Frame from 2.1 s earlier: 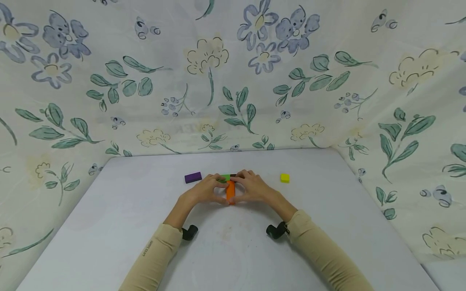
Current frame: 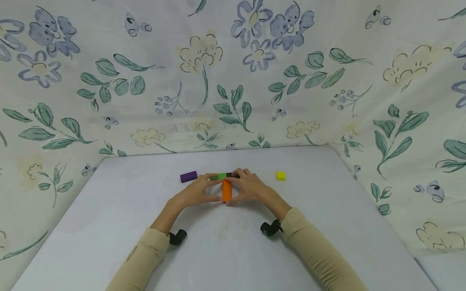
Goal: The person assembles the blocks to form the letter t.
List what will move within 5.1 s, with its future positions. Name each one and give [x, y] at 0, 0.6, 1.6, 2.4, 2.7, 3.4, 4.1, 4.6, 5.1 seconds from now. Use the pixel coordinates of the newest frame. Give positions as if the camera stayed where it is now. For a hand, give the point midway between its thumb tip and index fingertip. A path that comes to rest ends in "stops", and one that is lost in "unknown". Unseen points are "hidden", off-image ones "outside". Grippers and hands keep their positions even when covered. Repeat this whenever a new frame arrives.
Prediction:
purple rectangular block: [189, 176] [189, 176] [189, 176] [192, 174] [191, 174] [190, 174] [190, 172] [194, 170] [198, 167]
left hand: [215, 191] [194, 180] [180, 176] [183, 175] [183, 175] [181, 175] [182, 172] [186, 171] [191, 168]

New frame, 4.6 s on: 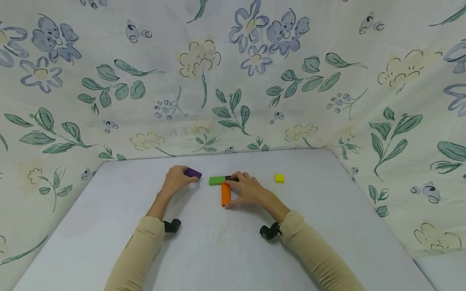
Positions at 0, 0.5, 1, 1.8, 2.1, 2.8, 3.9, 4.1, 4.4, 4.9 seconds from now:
purple rectangular block: [193, 173] [197, 170] [203, 170] [209, 171] [211, 170] [218, 168] [222, 168] stops
left hand: [185, 174] [190, 171] [195, 170] [202, 171] [204, 170] [211, 168] [214, 167] stops

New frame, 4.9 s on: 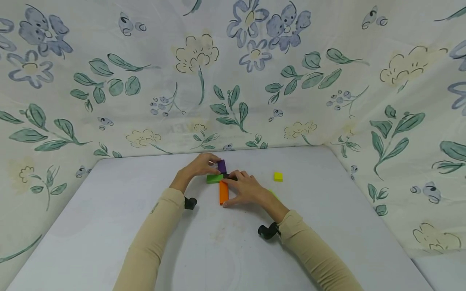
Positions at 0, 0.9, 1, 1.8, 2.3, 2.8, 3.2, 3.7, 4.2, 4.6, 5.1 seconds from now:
left hand: [214, 167] [214, 168] [214, 167] [215, 168] [215, 167] [214, 175] [218, 179] stops

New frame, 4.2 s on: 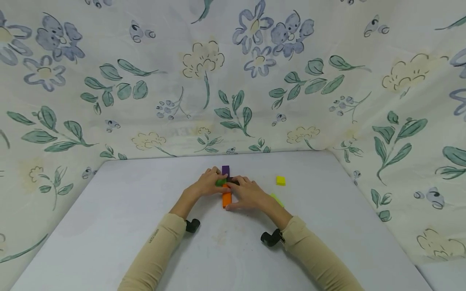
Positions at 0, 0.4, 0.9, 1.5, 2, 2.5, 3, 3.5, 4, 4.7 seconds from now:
right hand: [219, 196] [220, 196] [226, 192] [241, 185] [253, 183] [265, 181] [273, 182] stops

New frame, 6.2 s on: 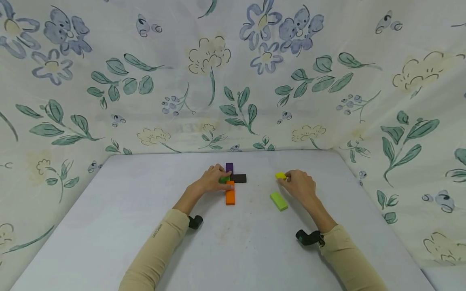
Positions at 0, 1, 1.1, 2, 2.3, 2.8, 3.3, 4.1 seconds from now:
small yellow square block: [281, 175] [270, 179] [269, 180] [260, 187] [258, 188] [253, 193] [248, 197] [241, 202]
right hand: [276, 179] [265, 183] [264, 183] [255, 190] [253, 192] [248, 196] [243, 200] [235, 207]

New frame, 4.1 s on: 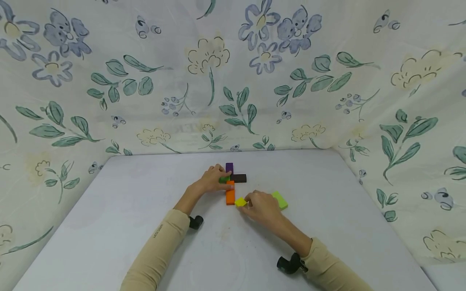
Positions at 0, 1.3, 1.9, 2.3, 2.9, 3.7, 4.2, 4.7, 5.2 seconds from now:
small yellow square block: [241, 202] [235, 209] stops

